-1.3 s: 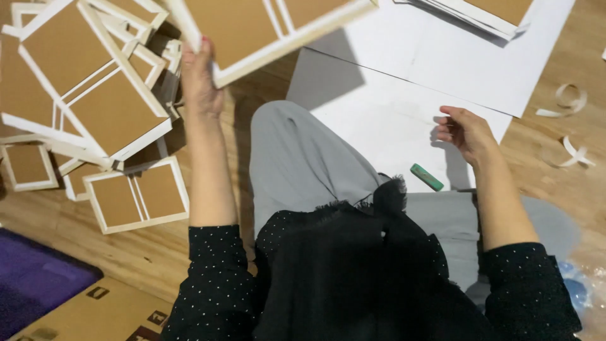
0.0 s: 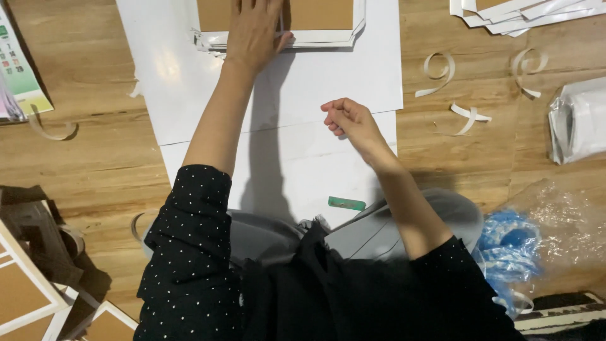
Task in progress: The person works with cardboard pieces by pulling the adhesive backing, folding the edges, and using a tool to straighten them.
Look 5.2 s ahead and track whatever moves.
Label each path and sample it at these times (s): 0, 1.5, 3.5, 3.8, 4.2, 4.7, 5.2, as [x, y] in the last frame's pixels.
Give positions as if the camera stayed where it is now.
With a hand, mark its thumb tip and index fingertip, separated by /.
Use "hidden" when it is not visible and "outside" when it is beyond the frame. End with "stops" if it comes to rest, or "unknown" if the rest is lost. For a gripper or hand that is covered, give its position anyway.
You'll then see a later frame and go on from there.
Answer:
brown cardboard panel with white adhesive flaps: [279, 14] [274, 121] [282, 145] [283, 148] [289, 143] [290, 140] [288, 145]
white adhesive backing strip: hidden hidden [427, 49] [465, 51] [524, 54] stops
left hand: [291, 35]/outside [264, 145]/[242, 120] [220, 133]/[211, 120] [220, 133]/[215, 122] [239, 129]/[228, 103] [269, 134]/[263, 98] [261, 133]/[274, 103]
right hand: [332, 110]/[324, 112] [344, 124]/[345, 112] [496, 41]/[485, 51] [486, 60]/[515, 44] [308, 131]/[299, 93] [313, 123]/[303, 98] [311, 116]/[293, 107]

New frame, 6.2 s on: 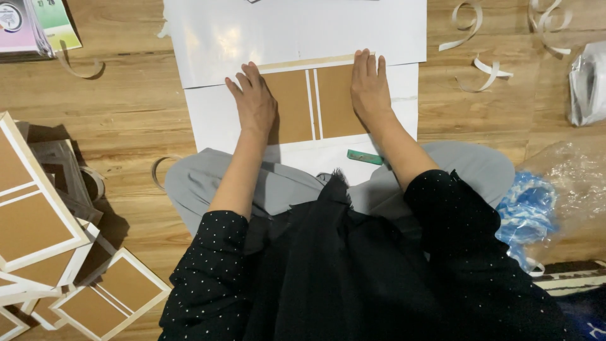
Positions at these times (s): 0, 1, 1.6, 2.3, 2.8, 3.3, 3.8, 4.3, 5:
brown cardboard panel with white adhesive flaps: [312, 102] [313, 101] [313, 103] [323, 115] [323, 116] [283, 27] [291, 60] [299, 64] [305, 67]
small green lighter-shaped tool: [364, 157] [364, 157] [364, 157] [364, 157] [364, 157] [364, 157] [364, 157] [349, 154] [339, 86]
left hand: [262, 89]/[250, 64] [299, 87]/[308, 59] [270, 87]/[268, 64] [324, 81]/[304, 71] [313, 84]/[308, 80] [244, 43]/[236, 45] [300, 103]/[302, 106] [258, 115]/[249, 91] [259, 120]/[256, 82]
right hand: [360, 78]/[360, 51] [323, 85]/[314, 60] [365, 80]/[368, 55] [328, 86]/[366, 52] [323, 91]/[366, 52] [371, 50]/[409, 27] [362, 61]/[371, 51] [355, 158]/[355, 144] [342, 93]/[350, 87]

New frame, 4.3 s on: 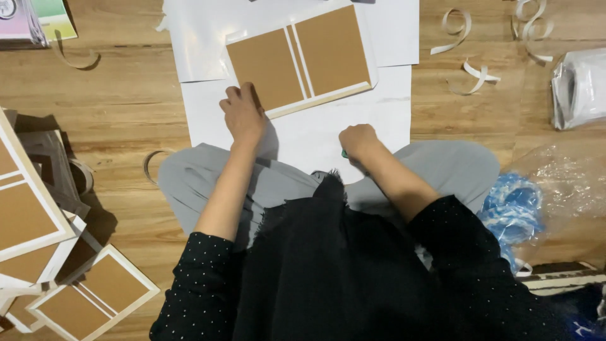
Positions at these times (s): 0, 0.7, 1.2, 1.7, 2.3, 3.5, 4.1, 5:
brown cardboard panel with white adhesive flaps: [299, 62] [305, 64] [306, 65] [306, 66] [306, 87] [314, 90] [315, 89] [300, 87]
small green lighter-shaped tool: [346, 152] [337, 84] [278, 110] [374, 77] [418, 83] stops
left hand: [258, 111]/[249, 87] [257, 116]/[256, 78] [254, 115]/[257, 78] [248, 116]/[258, 79] [263, 106]/[255, 78] [255, 82]/[253, 71] [260, 80]/[255, 77] [241, 81]/[236, 61]
right hand: [351, 158]/[351, 144] [340, 92]/[348, 87] [295, 115]/[290, 112] [373, 85]/[381, 77] [358, 110]/[357, 102] [292, 78]/[288, 76] [273, 65]/[260, 66] [384, 5]/[385, 7]

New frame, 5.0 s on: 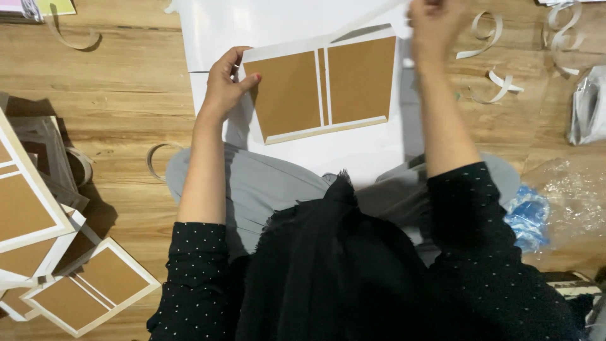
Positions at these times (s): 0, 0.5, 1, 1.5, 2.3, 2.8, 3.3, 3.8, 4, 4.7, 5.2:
brown cardboard panel with white adhesive flaps: [322, 87] [333, 90] [328, 88] [327, 89] [326, 94] [326, 96] [325, 95] [329, 97] [325, 95] [326, 98] [326, 112]
small green lighter-shaped tool: [440, 88] [440, 88] [440, 88] [440, 88] [440, 88] [440, 88] [440, 88] [397, 59] [290, 43] [399, 50] [418, 107]
white adhesive backing strip: [369, 19] [434, 39] [496, 58] stops
left hand: [259, 76]/[256, 55] [270, 65]/[271, 45] [308, 86]/[311, 38] [303, 78]/[317, 50] [317, 87]/[322, 53] [280, 86]/[271, 58] [273, 90]/[255, 57] [298, 119]/[254, 74] [298, 119]/[253, 74] [295, 121]/[254, 72] [324, 91]/[328, 64]
right hand: [419, 4]/[422, 7] [425, 44]/[452, 10] [342, 85]/[346, 46] [347, 81]/[348, 54] [341, 83]/[338, 53] [370, 81]/[375, 52] [392, 74]/[399, 50] [394, 70]/[403, 61] [304, 57]/[301, 47] [399, 59]/[411, 57] [364, 144]/[379, 120]

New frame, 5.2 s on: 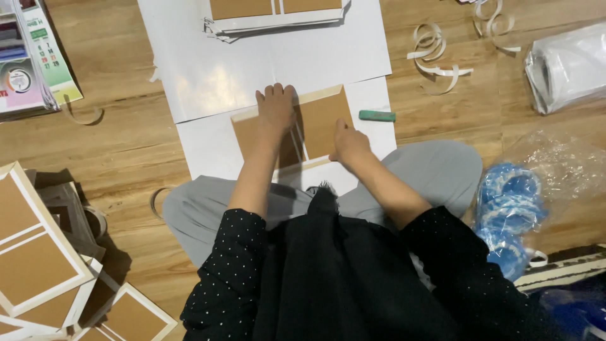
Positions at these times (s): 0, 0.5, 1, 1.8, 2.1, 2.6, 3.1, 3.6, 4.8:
brown cardboard panel with white adhesive flaps: [295, 133] [285, 126] [298, 126] [299, 121] [303, 122] [298, 122] [303, 123] [292, 120] [300, 126]
short white adhesive backing strip: hidden hidden hidden hidden hidden [301, 41] [263, 52] hidden [401, 32]
left hand: [292, 115]/[289, 91] [277, 99]/[275, 97] [275, 123]/[270, 112] [255, 72]/[250, 61] [261, 74]/[254, 60] [255, 74]/[250, 61] [263, 73]/[259, 58] [242, 84]/[242, 70] [258, 89]/[269, 68]
right hand: [335, 153]/[344, 129] [331, 130]/[339, 106] [332, 109]/[339, 86] [267, 64]/[263, 63] [271, 60]/[266, 62] [298, 33]/[297, 35] [274, 49]/[274, 46] [432, 35]/[434, 7] [308, 81]/[294, 62]

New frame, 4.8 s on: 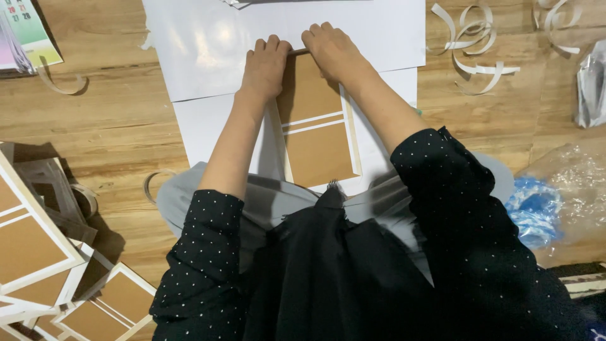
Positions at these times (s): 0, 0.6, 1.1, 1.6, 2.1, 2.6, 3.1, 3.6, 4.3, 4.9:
brown cardboard panel with white adhesive flaps: [312, 121] [312, 122] [310, 124] [310, 124] [297, 117] [295, 126] [271, 110] [299, 69] [295, 122] [308, 126]
left hand: [269, 75]/[285, 51] [292, 83]/[295, 53] [273, 95]/[265, 67] [288, 84]/[287, 56] [258, 92]/[244, 71] [263, 69]/[247, 64] [216, 69]/[212, 77] [289, 145]/[271, 119] [250, 76]/[248, 69] [267, 67]/[267, 50]
right hand: [327, 71]/[314, 47] [322, 74]/[309, 54] [337, 79]/[330, 53] [302, 87]/[290, 57] [357, 76]/[351, 49] [324, 115]/[329, 90] [328, 91]/[324, 82] [332, 87]/[328, 83] [329, 121]/[330, 109] [290, 47]/[279, 51]

